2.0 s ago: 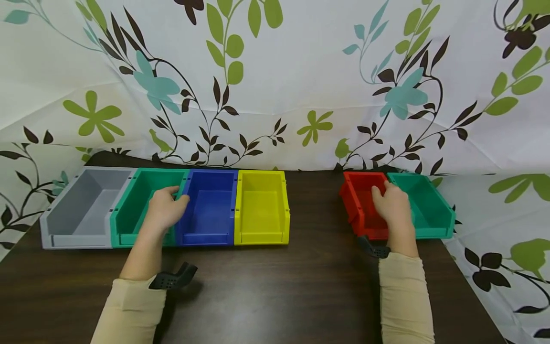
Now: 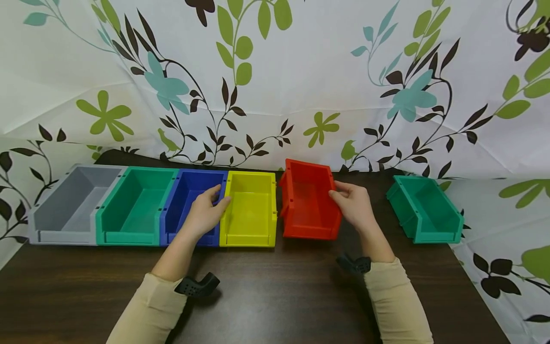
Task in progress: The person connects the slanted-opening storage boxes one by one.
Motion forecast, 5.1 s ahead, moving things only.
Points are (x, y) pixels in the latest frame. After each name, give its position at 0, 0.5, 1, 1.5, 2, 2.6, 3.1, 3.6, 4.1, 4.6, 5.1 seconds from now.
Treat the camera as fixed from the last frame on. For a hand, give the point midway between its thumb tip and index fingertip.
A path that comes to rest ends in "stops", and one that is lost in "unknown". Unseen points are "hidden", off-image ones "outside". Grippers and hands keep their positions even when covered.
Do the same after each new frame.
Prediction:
gray storage box: (76, 204) (84, 204) (86, 205) (85, 206) (85, 206) (85, 206) (82, 207) (64, 204) (54, 201) stops
green storage box: (137, 205) (143, 206) (145, 207) (145, 207) (145, 207) (145, 207) (142, 208) (123, 205) (115, 204) stops
blue storage box: (195, 206) (202, 208) (204, 208) (203, 209) (203, 209) (203, 209) (201, 210) (182, 207) (173, 207) stops
yellow storage box: (249, 208) (256, 209) (258, 210) (258, 210) (258, 211) (257, 211) (256, 211) (236, 209) (229, 208) stops
red storage box: (310, 200) (312, 200) (314, 202) (314, 202) (314, 203) (311, 210) (308, 211) (290, 209) (282, 209) stops
green storage box: (426, 208) (426, 208) (426, 208) (426, 208) (426, 208) (426, 208) (426, 208) (424, 209) (376, 199) (344, 198) (339, 198)
right hand: (331, 186) (334, 185) (328, 183) (287, 197) (287, 199) (282, 210) (333, 183) (451, 204) (405, 198) (367, 197) (360, 195)

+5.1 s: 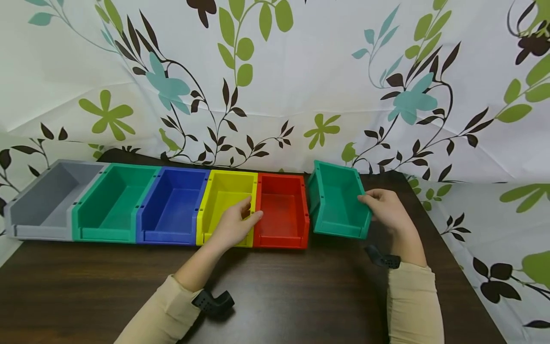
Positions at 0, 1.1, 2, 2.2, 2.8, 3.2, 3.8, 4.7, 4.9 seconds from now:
green storage box: (339, 200) (339, 201) (338, 199) (338, 201) (337, 200) (336, 203) (335, 202) (333, 207) (332, 209)
right hand: (360, 197) (361, 197) (362, 193) (361, 193) (361, 192) (357, 185) (311, 194) (308, 198) (306, 201)

